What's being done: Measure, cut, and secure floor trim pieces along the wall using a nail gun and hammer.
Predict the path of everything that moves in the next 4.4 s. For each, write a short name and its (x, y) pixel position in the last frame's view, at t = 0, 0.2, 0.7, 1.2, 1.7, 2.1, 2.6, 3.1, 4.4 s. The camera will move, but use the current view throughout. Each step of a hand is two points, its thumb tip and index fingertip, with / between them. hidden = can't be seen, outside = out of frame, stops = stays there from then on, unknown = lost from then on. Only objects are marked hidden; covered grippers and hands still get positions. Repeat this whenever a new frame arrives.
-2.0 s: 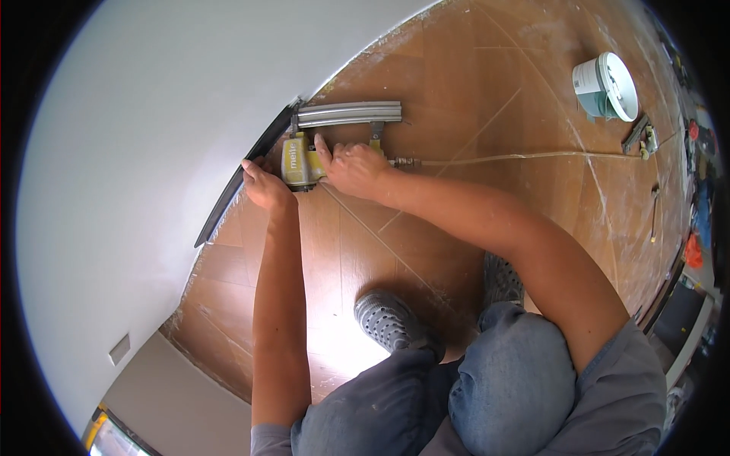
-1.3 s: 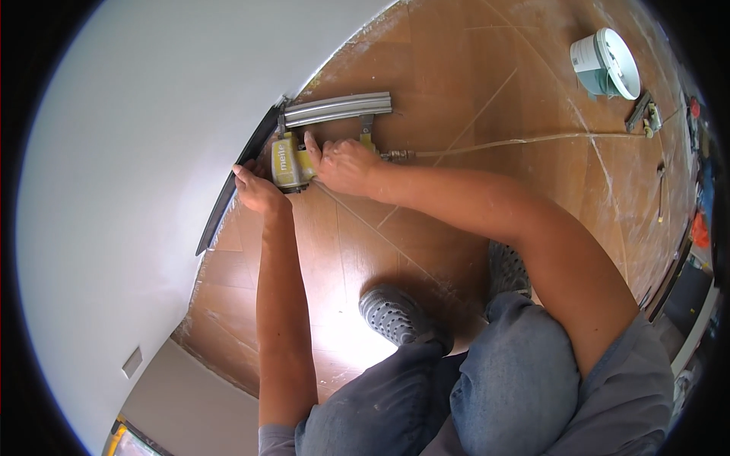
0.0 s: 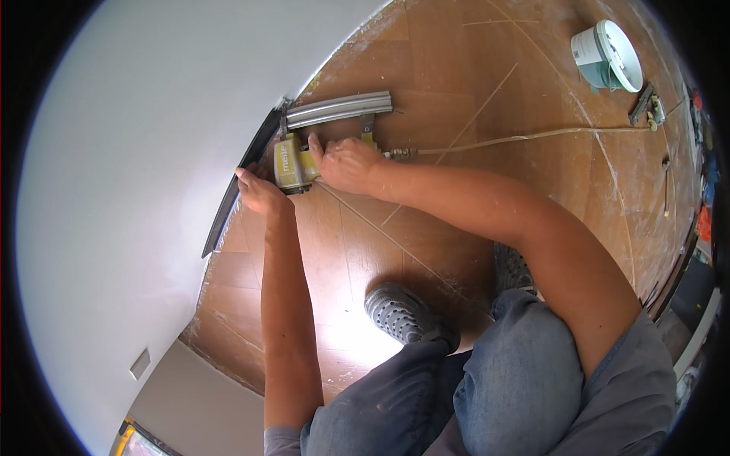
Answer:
yellow pneumatic nail gun: (323, 139) (323, 138) (326, 141) (390, 131) (340, 166) (322, 153) stops
right hand: (327, 166)/(317, 134) (323, 175)/(320, 135) (330, 167)/(320, 137) (425, 157)/(415, 125) (349, 153)/(339, 149) (324, 145)/(316, 142) (321, 141)/(311, 139) stops

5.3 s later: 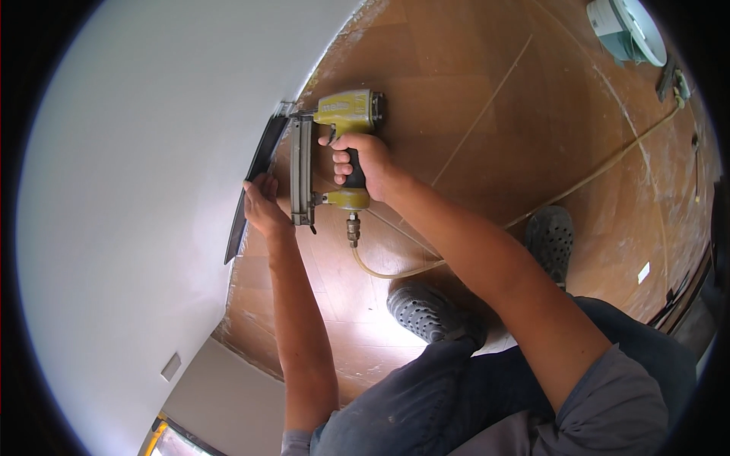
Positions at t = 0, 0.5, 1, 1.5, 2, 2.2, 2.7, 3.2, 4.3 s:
yellow pneumatic nail gun: (335, 149) (395, 178) (401, 180) (405, 178) (404, 178) (401, 172) (352, 168) (325, 156) (365, 162)
black floor trim piece: (250, 186) (251, 187) (252, 190) (254, 194) (260, 241) (292, 247) (292, 259) stops
left hand: (245, 182)/(263, 173) (255, 201)/(239, 202) (244, 204)/(240, 203) (248, 213)/(242, 211) (253, 267)/(249, 263) (273, 269)/(270, 263) (317, 215)/(314, 210) (303, 189)/(286, 181) (293, 161)/(279, 147)
right hand: (336, 145)/(326, 143) (402, 168)/(385, 166) (410, 167)/(393, 164) (416, 168)/(399, 166) (414, 166)/(399, 166) (411, 157)/(397, 158) (355, 157)/(346, 155) (325, 148)/(318, 147) (378, 145)/(364, 141)

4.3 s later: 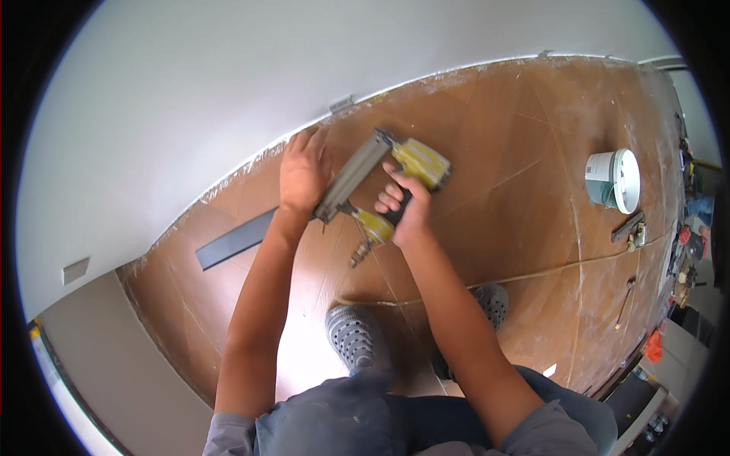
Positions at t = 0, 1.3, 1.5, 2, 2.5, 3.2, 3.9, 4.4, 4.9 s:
yellow pneumatic nail gun: (382, 182) (543, 226) (534, 224) (530, 272) (529, 278) stops
black floor trim piece: (257, 233) (263, 226) (273, 215) (274, 217) (281, 264) (339, 289) (371, 279) stops
small metal trim clip: hidden hidden hidden hidden hidden hidden (481, 199) (450, 252) (437, 263)
left hand: (325, 146)/(323, 127) (278, 232)/(270, 201) (277, 223)/(272, 198) (281, 227)/(267, 205) (296, 263)/(291, 249) (349, 292)/(342, 282) (384, 280)/(377, 278) (385, 282)/(377, 268) (383, 283)/(375, 269)
right hand: (401, 176)/(388, 167) (526, 253)/(547, 218) (512, 243)/(535, 214) (502, 286)/(533, 266) (614, 188)/(620, 191) (637, 186)/(630, 189) (503, 211)/(488, 197) (472, 242)/(462, 228) (449, 257)/(442, 247)

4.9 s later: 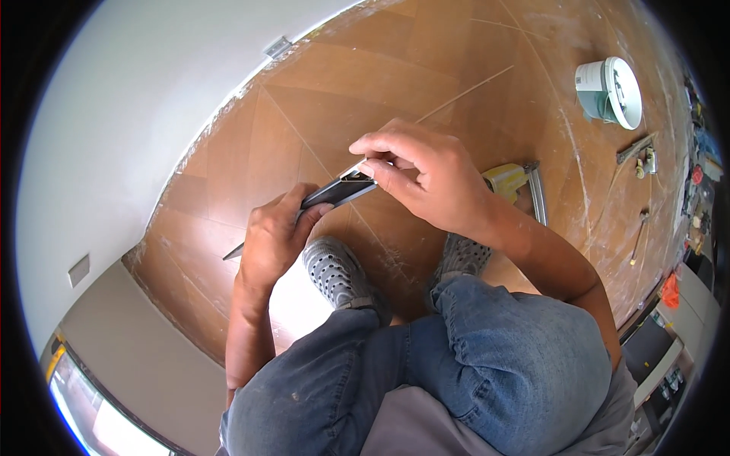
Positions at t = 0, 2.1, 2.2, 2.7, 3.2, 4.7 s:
yellow pneumatic nail gun: (516, 194) (507, 178) (520, 173) (485, 190) (352, 252) (191, 223)
black floor trim piece: (308, 206) (186, 307) (174, 281) (159, 228) (147, 229) (148, 219)
small metal trim clip: (358, 172) (194, 241) (185, 217) (181, 181) (165, 188) (172, 176)
left hand: (326, 208)/(317, 195) (188, 299)/(184, 294) (174, 272)/(173, 266) (162, 227)/(163, 214) (154, 219)/(149, 214) (152, 206)/(165, 212)
right hand: (374, 163)/(360, 153) (500, 163)/(501, 149) (521, 176)/(531, 160) (476, 200)/(503, 182) (362, 267)/(375, 229) (202, 233)/(193, 208)

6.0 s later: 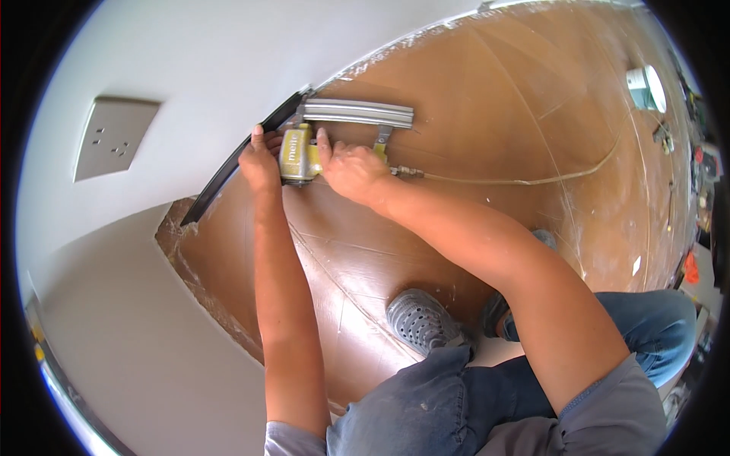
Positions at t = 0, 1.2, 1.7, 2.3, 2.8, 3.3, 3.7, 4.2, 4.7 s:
yellow pneumatic nail gun: (336, 142) (398, 155) (404, 169) stops
black floor trim piece: (240, 154) (234, 166) (247, 178) (296, 181) (345, 142) (326, 135) (312, 142) (295, 153) (313, 188)
small metal trim clip: (307, 92) (306, 96) (316, 104) hidden hidden hidden hidden hidden (272, 226)
left hand: (256, 126)/(277, 133) (201, 207)/(188, 211) (218, 215)/(218, 212) (269, 218)/(267, 211) (306, 190)/(298, 177) (269, 199)/(269, 191) (268, 191)/(268, 179) (267, 199)/(264, 182) (291, 226)/(289, 203)
right hand: (336, 163)/(328, 132) (391, 184)/(397, 134) (352, 106)/(336, 80) (371, 121)/(355, 105) (310, 174)/(294, 167) (312, 147)/(299, 150) (297, 150)/(283, 148) (294, 155)/(275, 154) (338, 165)/(312, 166)

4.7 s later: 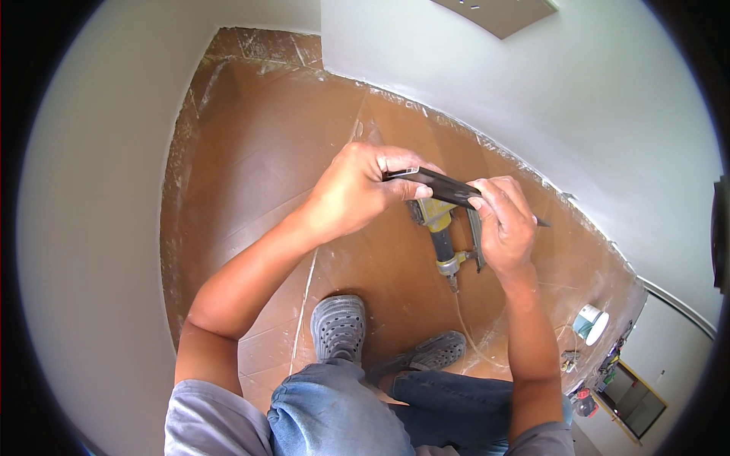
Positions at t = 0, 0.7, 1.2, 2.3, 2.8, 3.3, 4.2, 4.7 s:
yellow pneumatic nail gun: (446, 233) (446, 233) (446, 233) (446, 233) (446, 233) (446, 233) (450, 220) (417, 201)
black floor trim piece: (462, 194) (532, 325) (507, 341) (434, 121) (434, 110) stops
small metal trim clip: (401, 172) (493, 308) (463, 326) (349, 77) stops
left hand: (423, 192)/(435, 178) (496, 327)/(514, 313) (474, 350)/(478, 333) (359, 85)/(338, 73) (370, 82)/(349, 82) (383, 93)/(365, 83) (406, 121)/(392, 87) (387, 102)/(379, 93)
right hand: (479, 199)/(478, 185) (533, 324)/(545, 314) (496, 339)/(526, 330) (430, 115)/(429, 106) (433, 112)/(426, 100) (419, 113)/(419, 102) (423, 233)/(464, 208) (403, 205)/(404, 196)

